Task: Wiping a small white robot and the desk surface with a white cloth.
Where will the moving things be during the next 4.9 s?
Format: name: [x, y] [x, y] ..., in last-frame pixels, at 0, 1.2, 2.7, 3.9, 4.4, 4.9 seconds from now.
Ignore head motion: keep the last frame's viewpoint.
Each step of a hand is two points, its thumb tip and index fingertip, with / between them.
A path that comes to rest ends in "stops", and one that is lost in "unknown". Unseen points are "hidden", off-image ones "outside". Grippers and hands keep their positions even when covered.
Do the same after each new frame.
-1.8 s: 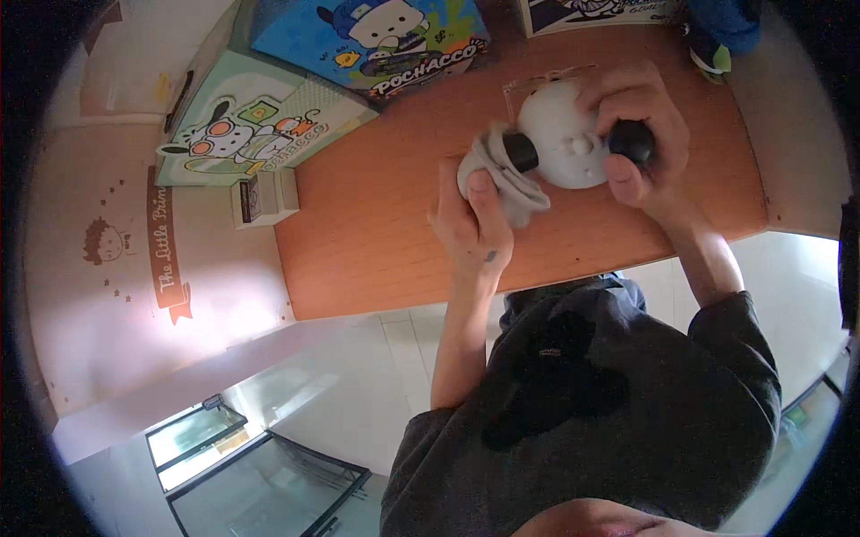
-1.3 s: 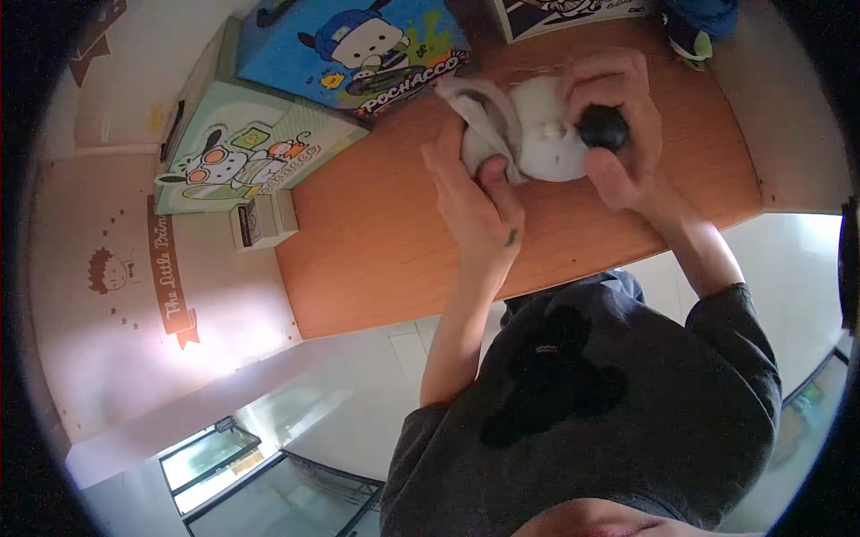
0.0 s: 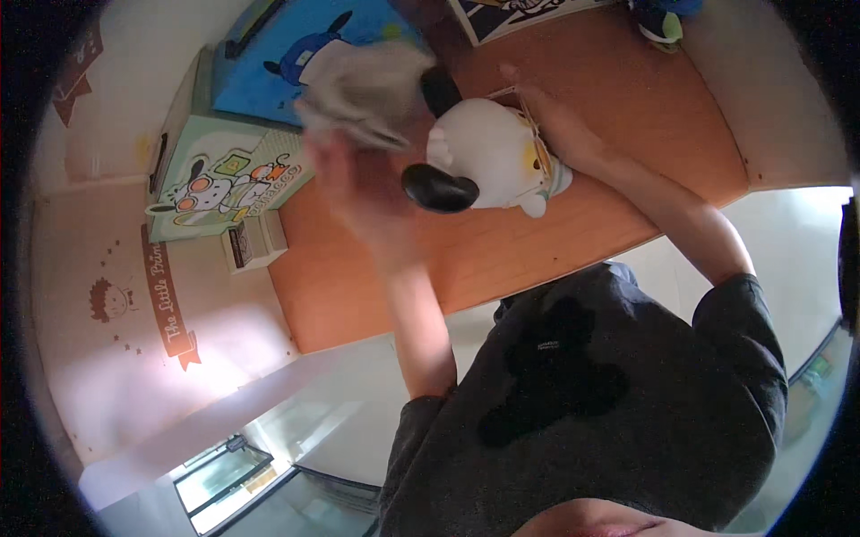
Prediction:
white dog figurine with black ears: [486, 153] [460, 172] [490, 145] [555, 34] [600, 10] [588, 17]
white cloth: [363, 94] [401, 210] [479, 200] [486, 138] [498, 142] [330, 276]
left hand: [327, 142]/[327, 110] [377, 233]/[383, 177] [451, 204]/[452, 187] [484, 154]/[477, 130] [491, 156]/[479, 130] [339, 291]/[328, 277]
right hand: [504, 82]/[483, 102] [491, 99]/[477, 133] [513, 111]/[493, 98] [600, 37]/[587, 25] [629, 35]/[608, 24] [612, 82]/[591, 73]

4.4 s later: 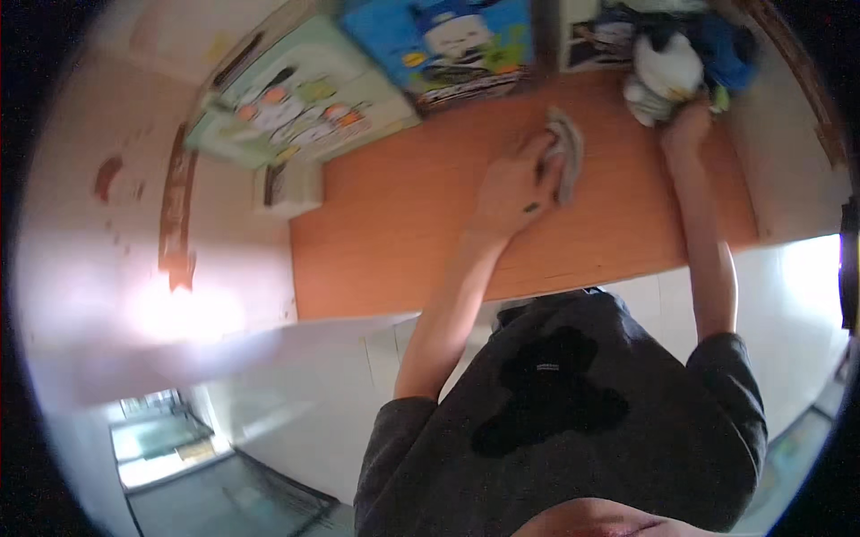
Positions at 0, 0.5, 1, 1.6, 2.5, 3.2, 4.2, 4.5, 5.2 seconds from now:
white cloth: [563, 154] [358, 243] [329, 227] [328, 227] [360, 255] [379, 265] [365, 223] stops
left hand: [554, 164]/[548, 141] [362, 260]/[355, 243] [325, 220]/[309, 225] [331, 233]/[316, 231] [358, 259]/[338, 241] [373, 264]/[354, 245] [372, 271]/[356, 248] stops
right hand: [679, 99]/[664, 86] [662, 131]/[647, 120] [542, 159]/[526, 156] [514, 152]/[500, 152] [287, 208]/[279, 196] [285, 208]/[273, 192] [279, 229]/[263, 204] [281, 230]/[262, 207] [286, 246]/[262, 228]

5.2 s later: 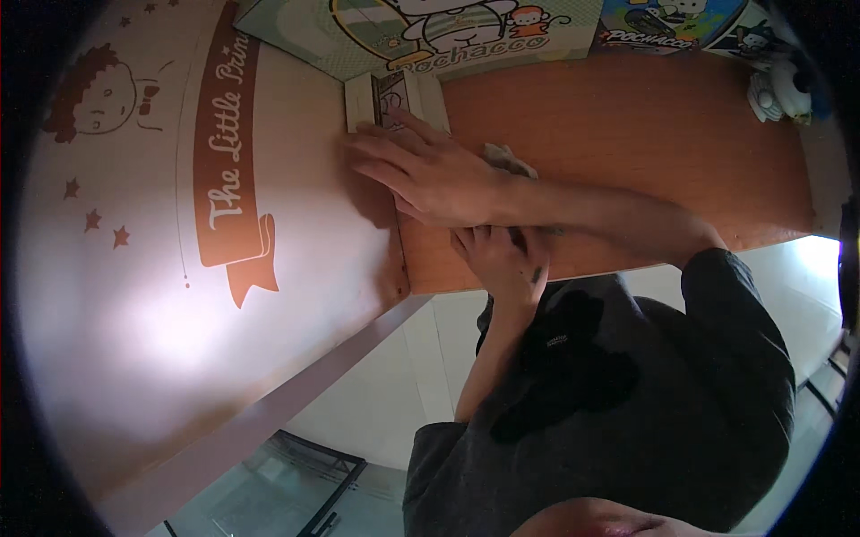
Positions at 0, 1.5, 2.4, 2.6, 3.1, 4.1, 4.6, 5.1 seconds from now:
white cloth: [509, 164] [509, 162] [522, 180] [523, 179] [531, 173] [603, 99] [467, 164] [501, 155]
left hand: [522, 221]/[507, 197] [521, 219]/[509, 193] [527, 215]/[516, 182] [525, 217]/[519, 186] [533, 211]/[525, 179] [538, 215]/[520, 186] [535, 204]/[491, 174] [533, 189]/[491, 159]
right hand: [395, 191]/[361, 165] [398, 193]/[360, 148] [420, 61]/[387, 43] [430, 78]/[404, 61] [417, 95]/[411, 84] [629, 110]/[618, 86] [521, 165]/[481, 142] [513, 159]/[509, 149]

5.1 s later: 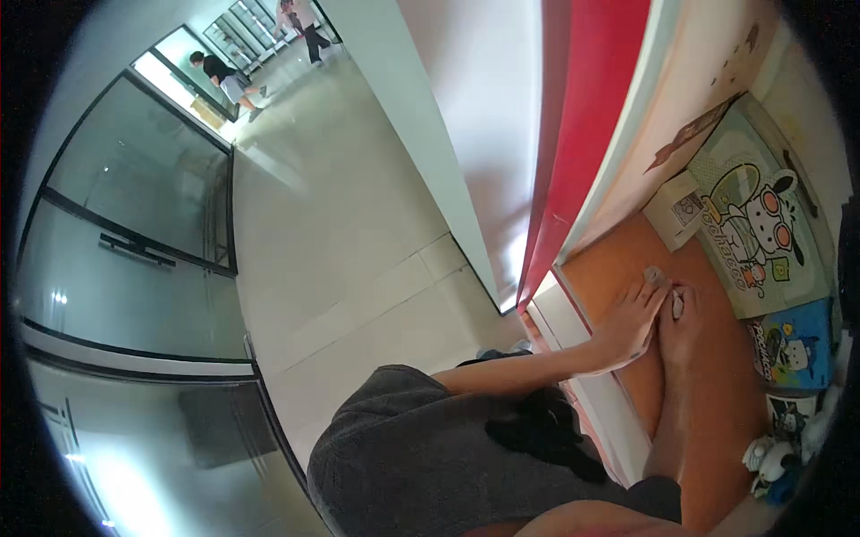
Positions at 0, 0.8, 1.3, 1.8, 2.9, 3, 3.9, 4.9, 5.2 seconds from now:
white dog figurine with black ears: [769, 465] [769, 465] [769, 465] [769, 465] [773, 460] [771, 459] [732, 380] [728, 372] [734, 372]
white cloth: [665, 289] [641, 292] [667, 348] [686, 415] [737, 408] [737, 407] [690, 378] [705, 399] [703, 400]
left hand: [649, 322]/[662, 283] [638, 293]/[637, 285] [654, 343]/[655, 337] [674, 414]/[680, 411] [717, 415]/[727, 406] [716, 414]/[727, 406] [686, 383]/[685, 368] [705, 404]/[715, 390] [710, 405]/[715, 391]
right hand: [664, 299]/[670, 292] [643, 307]/[644, 279] [665, 361]/[666, 337] [678, 447]/[695, 421] [754, 442]/[768, 448] [753, 445]/[766, 448] [703, 409]/[703, 406] [724, 372]/[725, 357] [714, 383]/[715, 367]

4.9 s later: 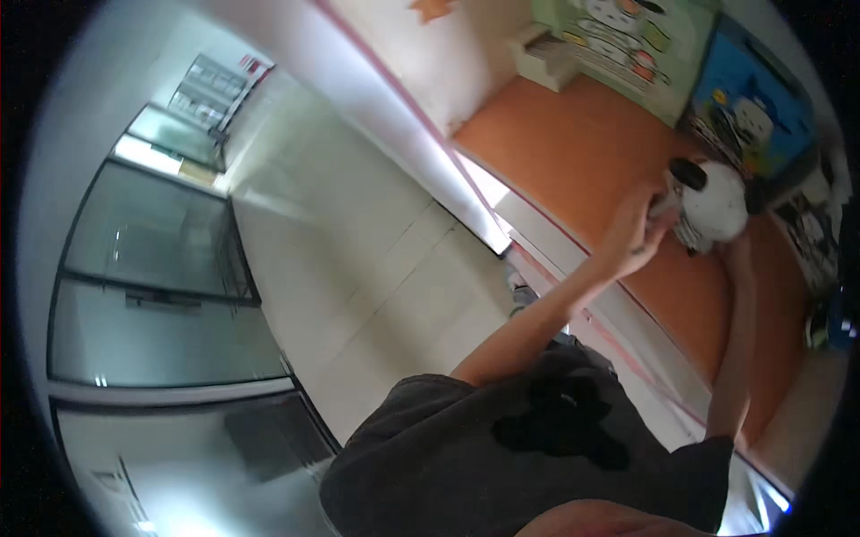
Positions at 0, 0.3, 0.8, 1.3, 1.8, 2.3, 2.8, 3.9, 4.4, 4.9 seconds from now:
white dog figurine with black ears: [711, 205] [715, 201] [714, 197] [714, 202] [714, 198] [700, 190] [692, 206] [592, 145] [592, 144] [583, 139]
white cloth: [662, 208] [657, 207] [661, 204] [662, 202] [668, 206] [654, 201] [632, 206] [538, 144] [527, 146] [538, 162]
left hand: [667, 214]/[667, 193] [669, 208]/[665, 191] [671, 210]/[665, 190] [668, 212]/[664, 194] [667, 216]/[673, 190] [656, 209]/[660, 186] [632, 211]/[633, 194] [540, 146]/[538, 130] [535, 145]/[534, 128] [534, 151]/[533, 145]
right hand: [707, 209]/[702, 194] [701, 223]/[694, 207] [706, 224]/[700, 210] [707, 219]/[703, 206] [709, 230]/[705, 217] [741, 264]/[738, 251] [739, 275]/[736, 263] [614, 176]/[607, 173] [613, 175]/[606, 173] [595, 171]/[582, 150]

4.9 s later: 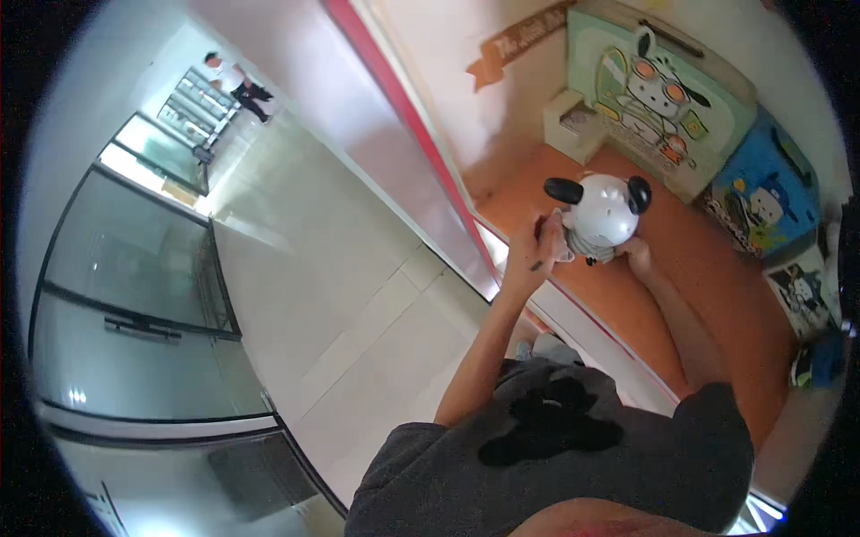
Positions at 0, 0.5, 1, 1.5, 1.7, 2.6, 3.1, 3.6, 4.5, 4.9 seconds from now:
white dog figurine with black ears: [601, 213] [591, 215] [592, 213] [582, 213] [588, 216] [582, 214] [579, 214] [573, 214] [579, 220] [585, 223]
white cloth: [560, 242] [538, 175] [565, 183] [504, 170] [574, 195] [529, 208] [566, 181] [558, 175] [590, 187] [579, 190]
left hand: [558, 230]/[556, 223] [539, 183]/[540, 168] [560, 185]/[561, 175] [497, 182]/[514, 179] [564, 189]/[572, 176] [499, 161]/[515, 166] [562, 172]/[550, 189] [551, 162]/[545, 181] [559, 161]/[567, 155] [563, 174]/[556, 179]
right hand: [610, 246]/[597, 222] [604, 251]/[589, 214] [606, 250]/[592, 208] [602, 255]/[585, 214] [605, 254]/[588, 210] [603, 251]/[585, 209] [596, 243]/[585, 206] [597, 254]/[581, 206] [598, 256]/[580, 208] [593, 258]/[583, 213]

